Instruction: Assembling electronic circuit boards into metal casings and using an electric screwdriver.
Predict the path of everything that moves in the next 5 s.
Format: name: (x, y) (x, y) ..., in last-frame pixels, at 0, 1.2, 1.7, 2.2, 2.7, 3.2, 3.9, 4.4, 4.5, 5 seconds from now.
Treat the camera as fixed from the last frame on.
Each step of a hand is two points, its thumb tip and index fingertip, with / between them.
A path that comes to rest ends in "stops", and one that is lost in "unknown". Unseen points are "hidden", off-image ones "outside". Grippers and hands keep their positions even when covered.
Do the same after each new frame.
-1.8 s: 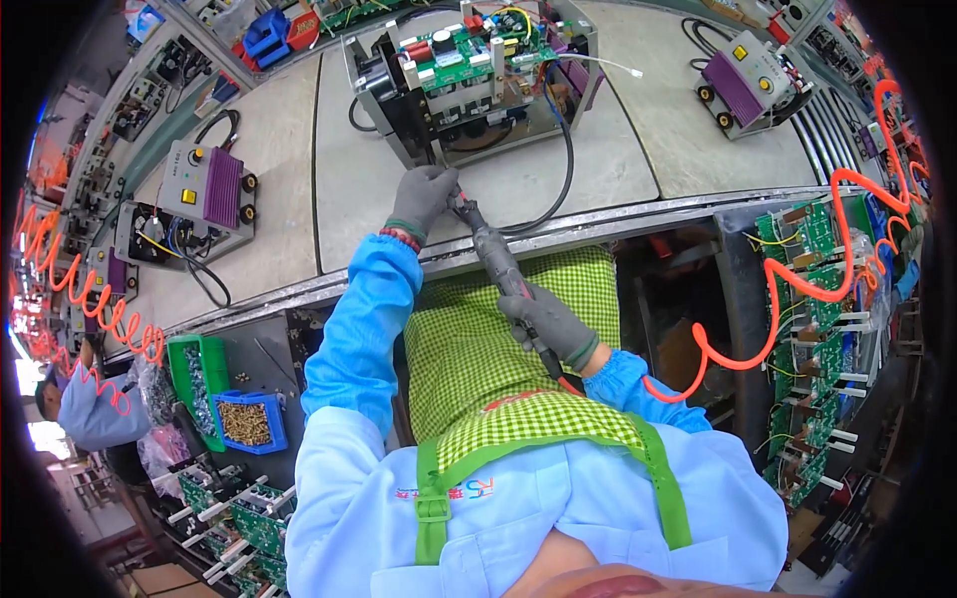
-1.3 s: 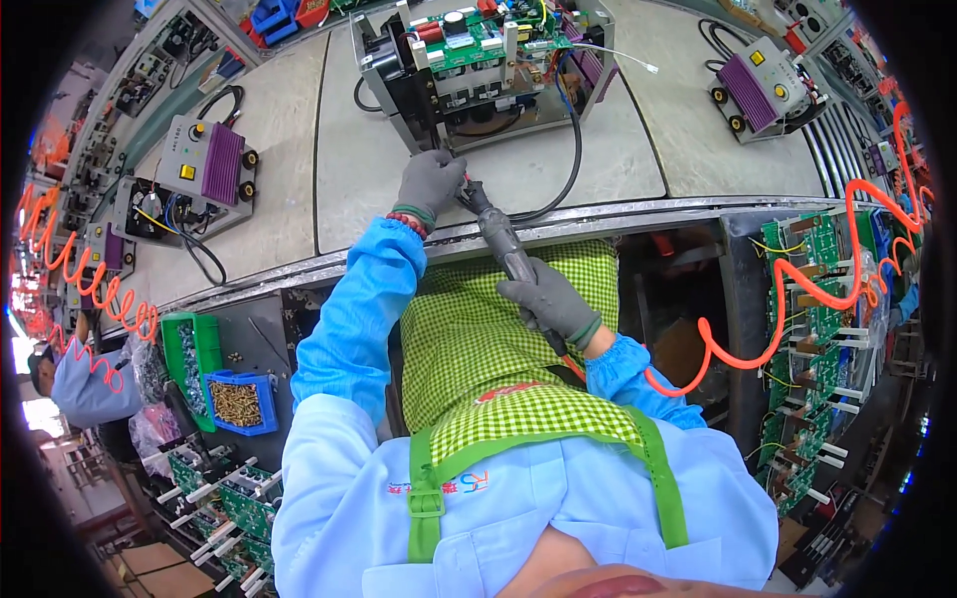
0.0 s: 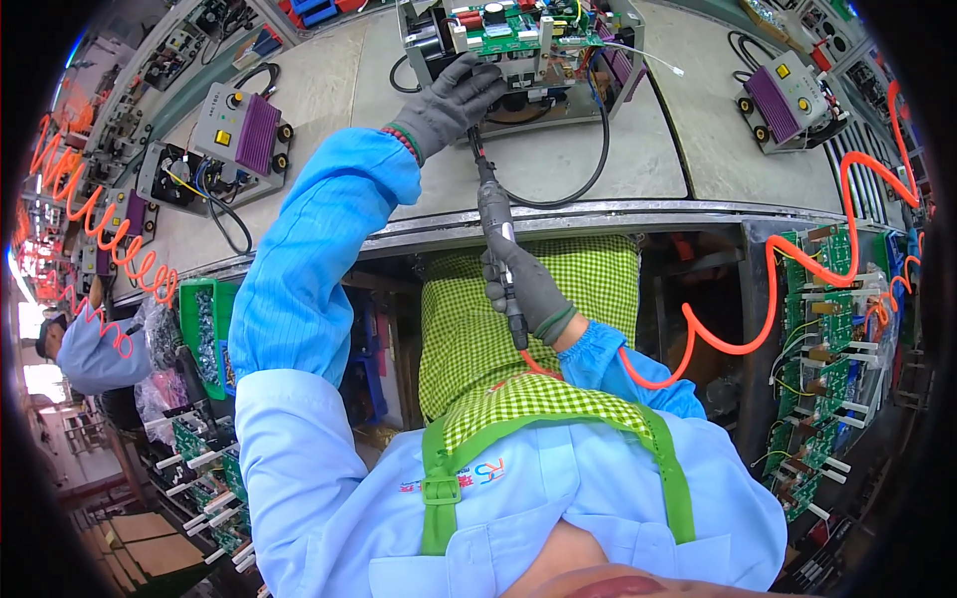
grey pneumatic screwdriver: (499, 232) (737, 231) (727, 234) (716, 232) (725, 237) (751, 252) hidden hidden hidden hidden
black right-angle pneumatic wrench: (196, 383) (196, 383) (196, 383) (170, 327) (139, 203) (563, 239) (596, 201) (603, 182) stops
left hand: (455, 101)/(478, 91) (348, 136)/(372, 105) (170, 350)/(164, 352) (191, 359)/(177, 349) (165, 211)/(155, 161) (596, 262)/(599, 202) (614, 189)/(614, 186) (618, 164)/(608, 159) (618, 164)/(609, 163) (617, 161)/(614, 170)
right hand: (496, 239)/(487, 262) (733, 245)/(732, 227) (723, 232)/(747, 218) (705, 241)/(721, 221) (474, 208)/(467, 99) (574, 258)/(575, 217) (608, 82)/(622, 72) (599, 74)/(619, 74) stops

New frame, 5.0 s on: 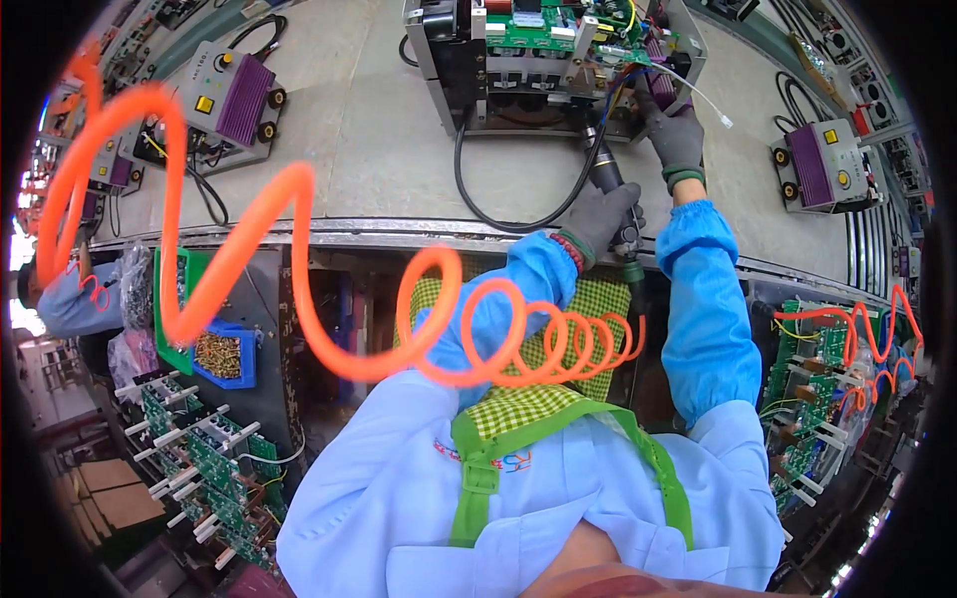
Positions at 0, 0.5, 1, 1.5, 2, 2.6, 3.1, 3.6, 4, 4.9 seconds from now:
black right-angle pneumatic wrench: (615, 202) (617, 196) (620, 194) (619, 190) (622, 192) (430, 171) (411, 58) (231, 172) (249, 222) (561, 217)
open metal chassis with circuit boards and purple panel: (550, 60) (550, 60) (550, 60) (550, 60) (550, 60) (544, 52) (556, 38) (533, 94) (471, 41) (464, 53)
left hand: (635, 190)/(629, 197) (638, 190)/(634, 199) (641, 190)/(636, 199) (643, 190)/(638, 199) (647, 198)/(641, 207) (460, 176)/(471, 175) (418, 40)/(427, 41) (217, 137)/(232, 107) (247, 210)/(252, 169) (413, 183)/(360, 147)
right hand: (637, 91)/(653, 95) (641, 92)/(656, 91) (639, 94)/(656, 95) (640, 93)/(658, 96) (639, 89)/(657, 96) (656, 89)/(653, 87) (635, 67)/(623, 66) (490, 229)/(527, 201) (365, 161)/(391, 129) (527, 285)/(537, 214)

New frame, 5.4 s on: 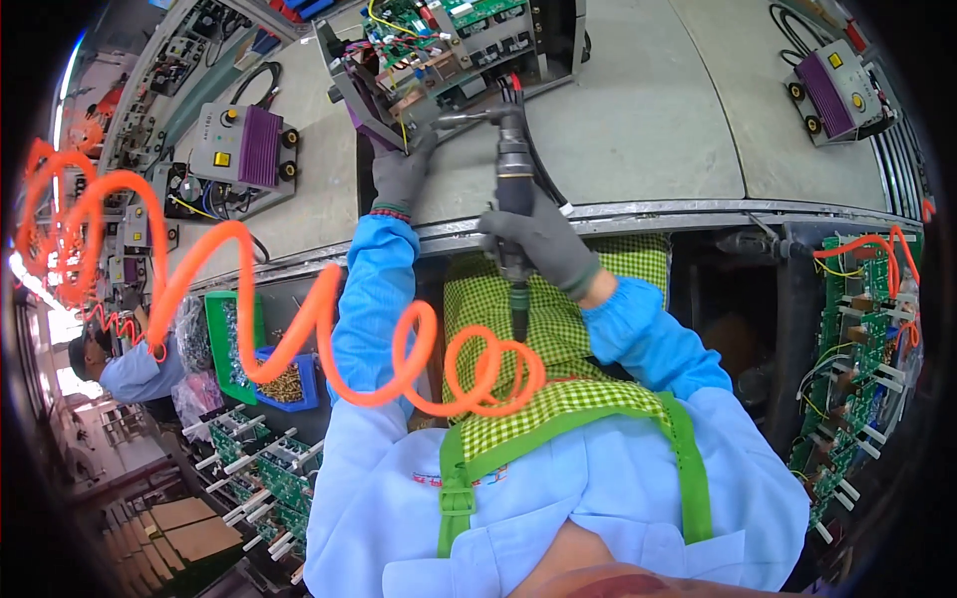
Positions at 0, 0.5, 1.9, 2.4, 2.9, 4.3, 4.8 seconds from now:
black right-angle pneumatic wrench: (514, 202) (473, 191) (469, 188) (469, 187) (469, 187) (467, 189) (510, 272)
open metal chassis with circuit boards and purple panel: (452, 60) (452, 62) (455, 64) (455, 66) (456, 66) (465, 54) (452, 39)
left hand: (437, 139)/(385, 113) (448, 146)/(403, 118) (457, 141)/(397, 106) (450, 141)/(396, 112) (442, 135)/(383, 114) (454, 138)/(394, 105) (453, 216)/(474, 156)
right hand: (493, 227)/(500, 213) (449, 202)/(469, 183) (448, 197)/(463, 189) (448, 194)/(462, 189) (448, 195)/(461, 192) (452, 190)/(467, 180) (466, 170)/(458, 169)

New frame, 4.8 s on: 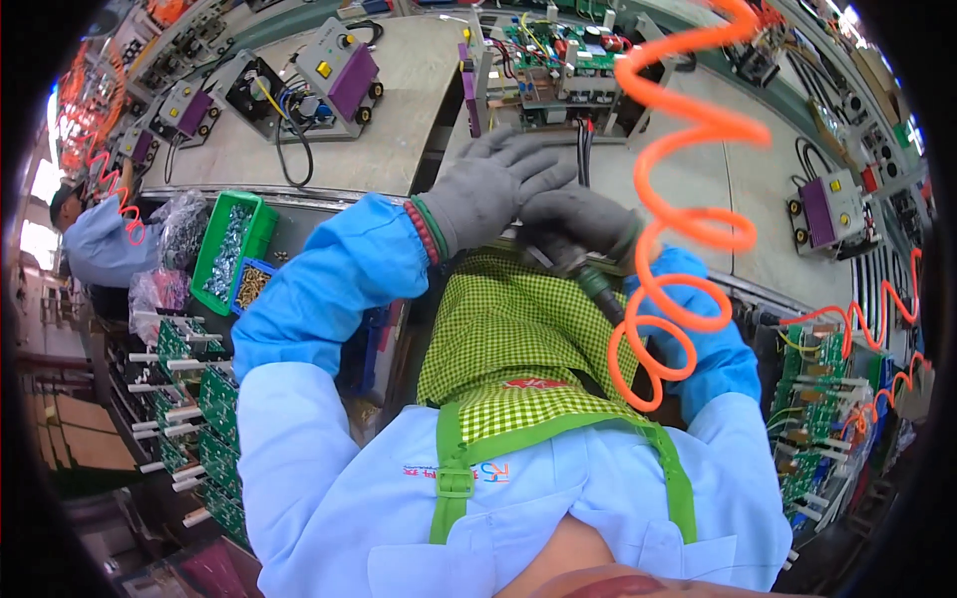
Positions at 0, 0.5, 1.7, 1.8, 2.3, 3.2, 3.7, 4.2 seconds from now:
grey pneumatic screwdriver: hidden hidden (661, 113) (596, 149) (469, 222) (638, 254) (628, 253) (625, 257)
black right-angle pneumatic wrench: (556, 251) (193, 162) (209, 259) stops
left hand: (515, 200)/(558, 157) (208, 180)/(192, 170) (265, 279)/(258, 273) (262, 278)/(258, 270) (217, 256)/(210, 256) (621, 162)/(622, 158) (604, 138)/(604, 143) (606, 139)/(604, 152)
right hand: (541, 168)/(527, 169) (717, 266)/(735, 244) (675, 197)/(652, 155) (617, 200)/(592, 161) (511, 265)/(507, 219) (624, 281)/(617, 280) (617, 286)/(612, 284) (613, 288)/(613, 286)

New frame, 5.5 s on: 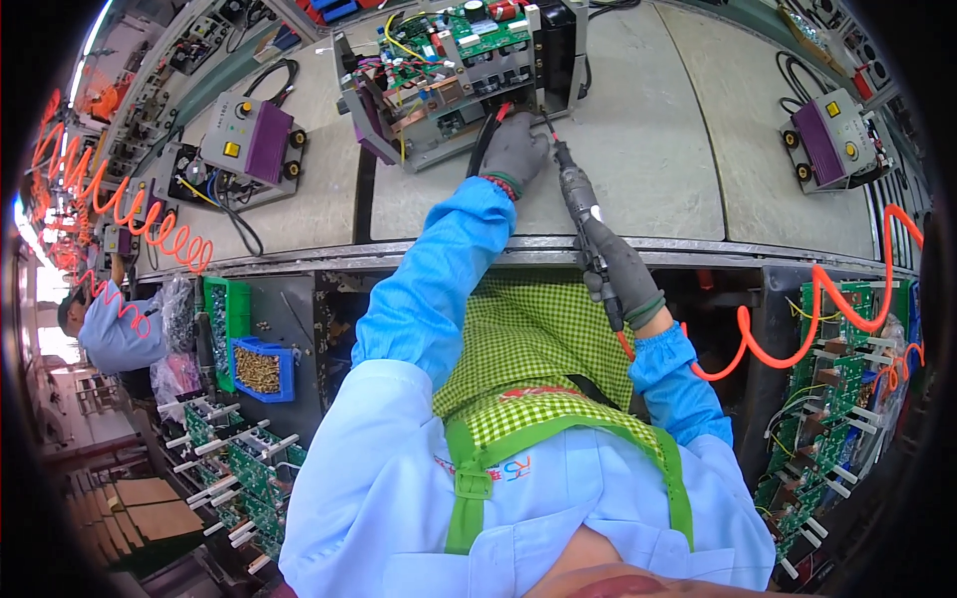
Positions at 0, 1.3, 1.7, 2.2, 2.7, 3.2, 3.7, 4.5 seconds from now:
grey pneumatic screwdriver: (585, 214) (591, 209) (583, 252) (567, 267) (506, 295) (532, 299) (555, 293) (529, 276)
left hand: (543, 136)/(532, 123) (431, 187)/(436, 181) (262, 315)/(260, 307) (266, 302)/(264, 296) (363, 184)/(387, 187) (411, 166)/(436, 180) (398, 159)/(411, 164) (438, 146)/(442, 139)
right hand: (591, 221)/(582, 250) (601, 207)/(586, 230) (593, 295)/(585, 281) (575, 311)/(574, 293) (531, 365)/(524, 327) (542, 364)/(542, 328) (559, 343)/(556, 326) (533, 316)/(533, 303)

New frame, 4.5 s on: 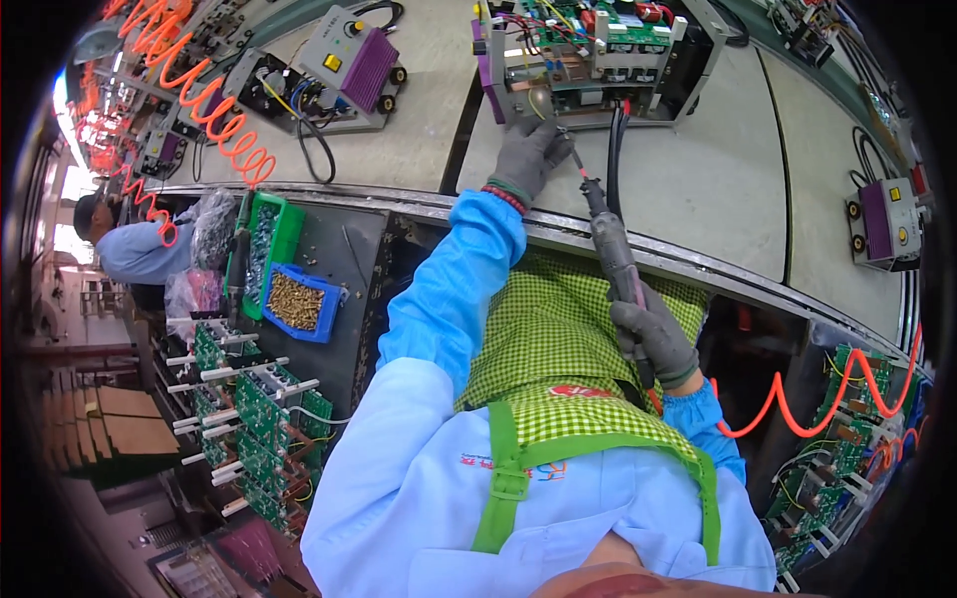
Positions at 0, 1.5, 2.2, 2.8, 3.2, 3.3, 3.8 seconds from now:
grey pneumatic screwdriver: (619, 269) (565, 233) (555, 231) (565, 240) (735, 370) (765, 361) (760, 317)
open metal chassis with circuit boards and purple panel: (595, 57) (595, 57) (595, 57) (595, 57) (595, 57) (595, 57) (740, 91)
grey conveyor pallet board: (628, 142) (628, 142) (628, 142) (628, 142) (628, 142) (628, 142) (785, 170)
left hand: (551, 121)/(554, 116) (533, 119)/(523, 118) (535, 113)/(525, 113) (530, 127)/(524, 118) (482, 160)/(454, 156) (486, 162)/(458, 158) (618, 192)/(587, 184)
right hand: (618, 309)/(613, 297) (549, 260)/(554, 260) (545, 248)/(538, 248) (553, 281)/(555, 269) (743, 397)/(759, 371) (754, 375)/(780, 360) (749, 330)/(761, 317)

